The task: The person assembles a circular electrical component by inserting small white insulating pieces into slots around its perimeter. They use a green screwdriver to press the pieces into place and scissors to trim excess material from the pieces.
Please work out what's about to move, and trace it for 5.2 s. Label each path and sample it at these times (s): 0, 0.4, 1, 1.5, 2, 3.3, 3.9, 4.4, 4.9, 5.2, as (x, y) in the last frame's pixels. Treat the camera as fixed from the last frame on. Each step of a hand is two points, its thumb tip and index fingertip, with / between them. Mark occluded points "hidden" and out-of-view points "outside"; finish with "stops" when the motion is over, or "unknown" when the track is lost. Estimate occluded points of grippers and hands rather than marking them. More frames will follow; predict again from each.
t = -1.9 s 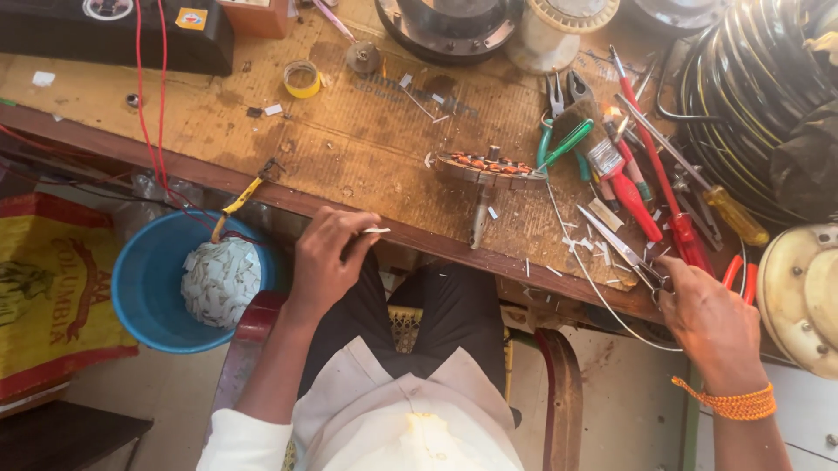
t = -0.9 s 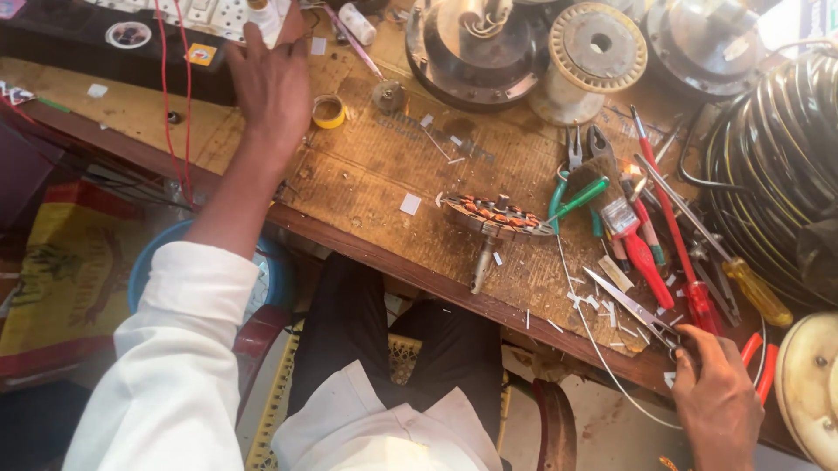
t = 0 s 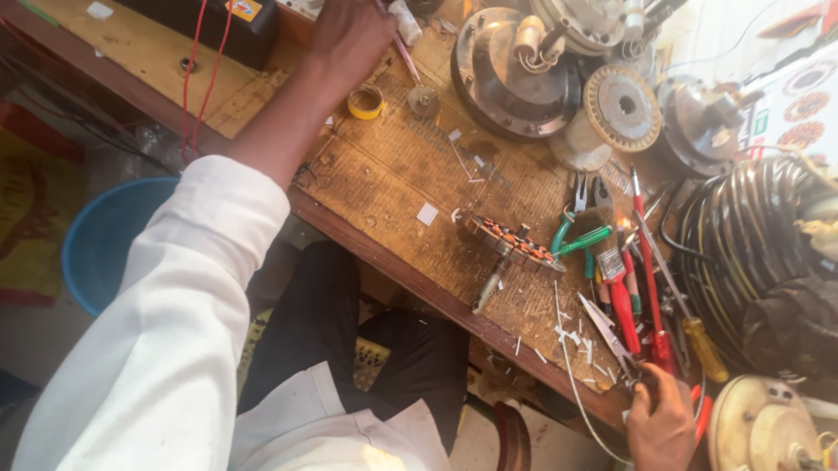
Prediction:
steel scissors: (615, 347) (615, 347) (615, 347) (615, 347) (615, 347) (603, 346) (622, 353) (681, 444) (690, 468) (667, 467)
small white insulating paper piece: hidden hidden hidden hidden (401, 88) (360, 222) (349, 258) (359, 258) (406, 286) (422, 344)
right hand: (640, 387)/(648, 363) (636, 385)/(641, 361) (638, 381)/(643, 357) (635, 385)/(644, 365) (634, 386)/(641, 370) (630, 384)/(632, 361) (647, 400)/(655, 375) (641, 453)/(644, 426) (604, 442)/(616, 438) (610, 440)/(625, 440)

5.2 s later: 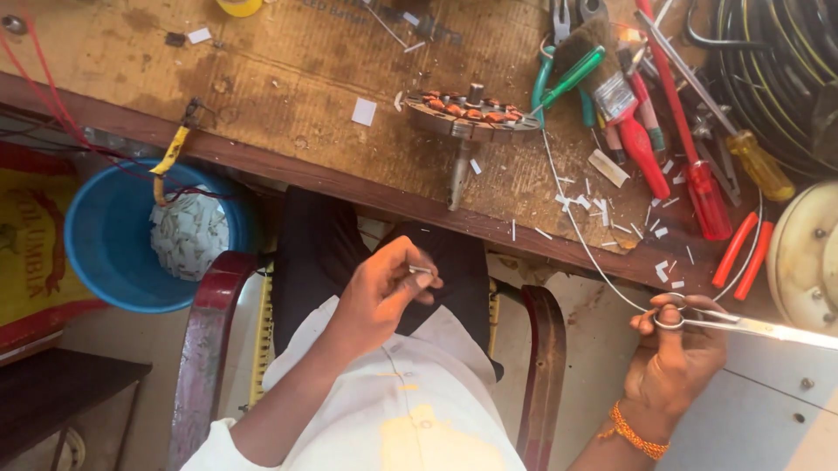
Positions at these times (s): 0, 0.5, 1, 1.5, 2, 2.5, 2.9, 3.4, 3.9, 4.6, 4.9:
steel scissors: (740, 324) (601, 318) (462, 307) (466, 308) (467, 305) (473, 313) (477, 310) (479, 309) (479, 310) (498, 302) (589, 287)
small white insulating paper piece: (420, 270) (448, 259) (458, 256) (456, 258) (454, 255) (463, 263) (464, 260) (463, 258) (460, 261) (458, 248) (470, 257)
left hand: (423, 274)/(422, 275) (449, 258)/(453, 252) (450, 244)/(451, 244) (453, 244)/(452, 248) (451, 241)/(449, 246) (461, 247)/(459, 252) (461, 244)/(459, 250) (460, 242)/(457, 248) (459, 246)/(455, 250) (454, 236)/(454, 241) (459, 242)/(460, 246)
right hand: (667, 306)/(686, 301) (537, 337)/(539, 320) (458, 390)/(440, 340) (473, 394)/(446, 344) (473, 386)/(453, 345) (496, 399)/(452, 350) (501, 396)/(456, 351) (503, 391)/(464, 349) (494, 393)/(464, 353) (483, 367)/(471, 343) (501, 307)/(510, 260)

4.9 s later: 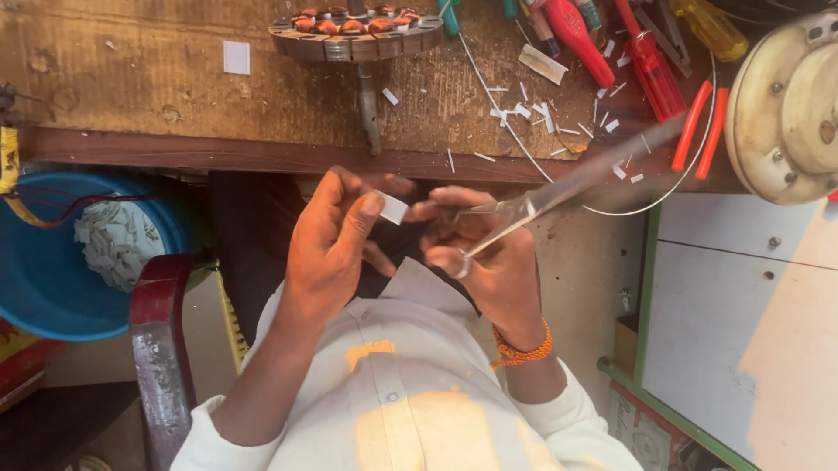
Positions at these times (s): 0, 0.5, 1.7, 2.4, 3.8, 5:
steel scissors: (530, 209) (538, 243) (401, 251) (389, 248) (394, 254) (387, 262)
small white insulating paper piece: (390, 208) (415, 207) (367, 188) (361, 192) (320, 159) (324, 191)
left hand: (372, 194)/(378, 198) (407, 212)/(391, 228) (363, 175)/(365, 162) (352, 171)/(355, 172) (319, 170)/(308, 132) (312, 179)/(322, 174)
right hand: (434, 258)/(440, 199) (424, 222)/(452, 209) (418, 343)/(376, 281) (410, 344)/(371, 282) (404, 350)/(378, 278) (394, 344)/(403, 316)

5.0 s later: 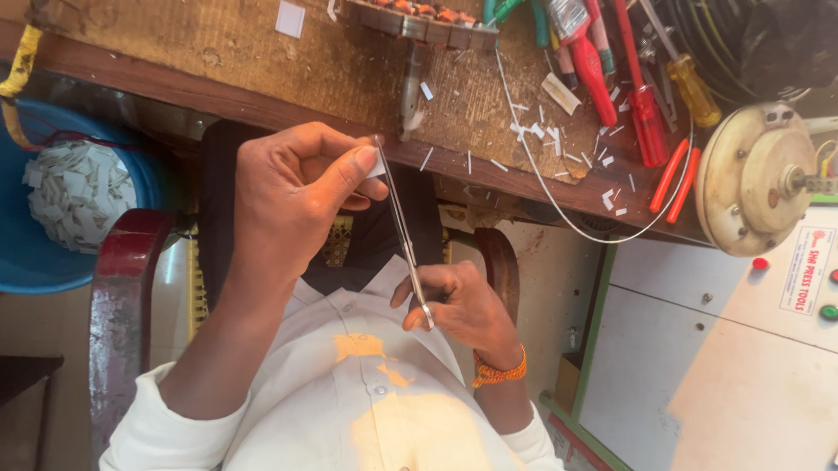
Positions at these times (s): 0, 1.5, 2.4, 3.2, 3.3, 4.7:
steel scissors: (407, 246) (433, 251) (532, 194) (566, 108) stops
small white insulating paper piece: (375, 164) (423, 188) (374, 139) (397, 181) stops
left hand: (368, 149)/(374, 148) (417, 180)/(417, 175) (365, 145)/(362, 143) (385, 177)/(384, 173) (393, 181)/(391, 179) (397, 174)/(395, 170)
right hand: (400, 326)/(405, 305) (440, 340)/(413, 292) (507, 257)/(495, 220) (444, 191)/(443, 158) (425, 193)/(427, 162) (405, 186)/(406, 174)

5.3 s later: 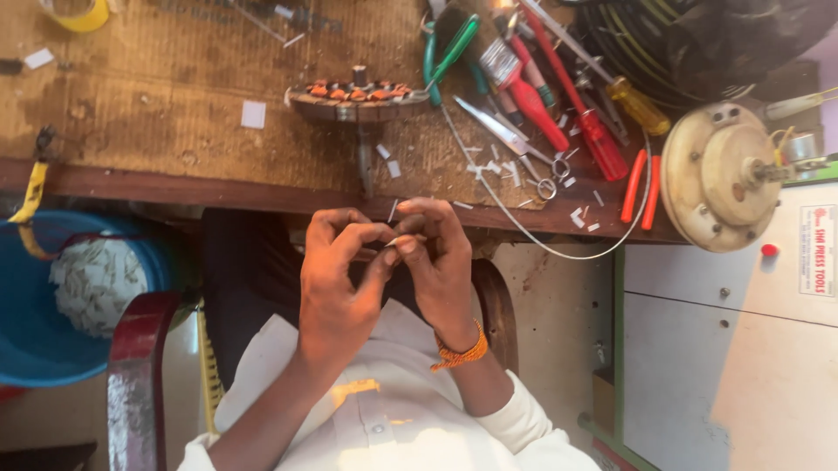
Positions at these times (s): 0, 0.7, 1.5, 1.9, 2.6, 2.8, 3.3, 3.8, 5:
round copper-wound stator with shaft: (359, 101) (359, 101) (359, 101) (359, 101) (359, 101) (359, 101) (359, 101) (375, 67) (369, 98)
small white insulating paper piece: (393, 242) (375, 252) (389, 209) (381, 202) (387, 239) (392, 258) (426, 240) (485, 173) (387, 134)
left hand: (392, 249)/(389, 235) (371, 256)/(371, 249) (383, 211)/(377, 209) (372, 205)/(368, 200) (376, 251)/(384, 217) (384, 266)/(385, 249) (405, 240)/(398, 203) (383, 87)/outside (373, 108)/(374, 63)
right hand: (399, 240)/(403, 213) (375, 252)/(384, 241) (392, 213)/(400, 194) (385, 202)/(390, 197) (405, 230)/(400, 233) (406, 250)/(403, 254) (438, 237)/(431, 234) (495, 177)/(497, 157) (392, 132)/(404, 128)

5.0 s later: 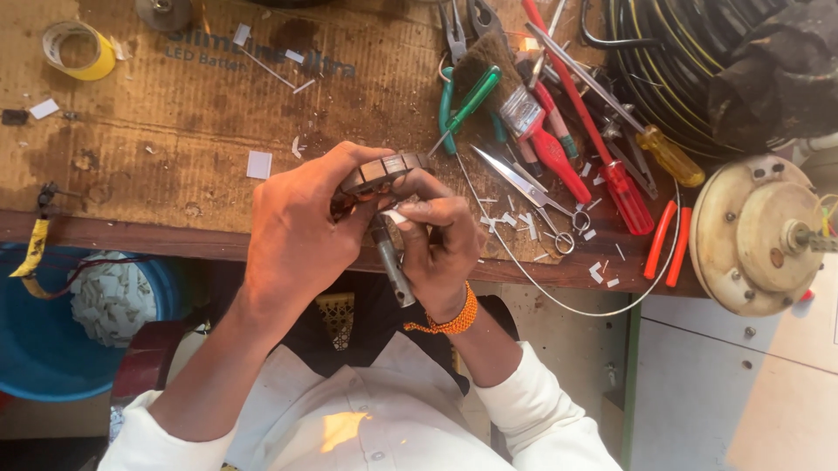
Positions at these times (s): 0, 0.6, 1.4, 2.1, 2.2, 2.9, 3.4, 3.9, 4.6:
round copper-wound stator with shaft: (377, 178) (380, 182) (374, 184) (379, 194) (376, 198) (398, 184) (400, 183) (376, 223) (362, 234)
small white insulating paper piece: (394, 215) (409, 193) (388, 203) (385, 218) (384, 217) (393, 204) hidden hidden (373, 250)
left hand: (381, 194)/(385, 153) (385, 202)/(384, 174) (388, 207)/(384, 170) (373, 222)/(382, 179) (371, 222)/(382, 179) (380, 213)/(388, 188) (380, 216)/(382, 201) (363, 250)/(381, 204) (369, 254)/(339, 222)
right hand: (399, 212)/(412, 210) (423, 196)/(430, 192) (403, 206)/(400, 196) (406, 218)/(398, 211) (408, 216)/(397, 209) (417, 217)/(404, 202) (420, 217)/(401, 204) (384, 247)/(397, 195) (373, 258)/(378, 211)

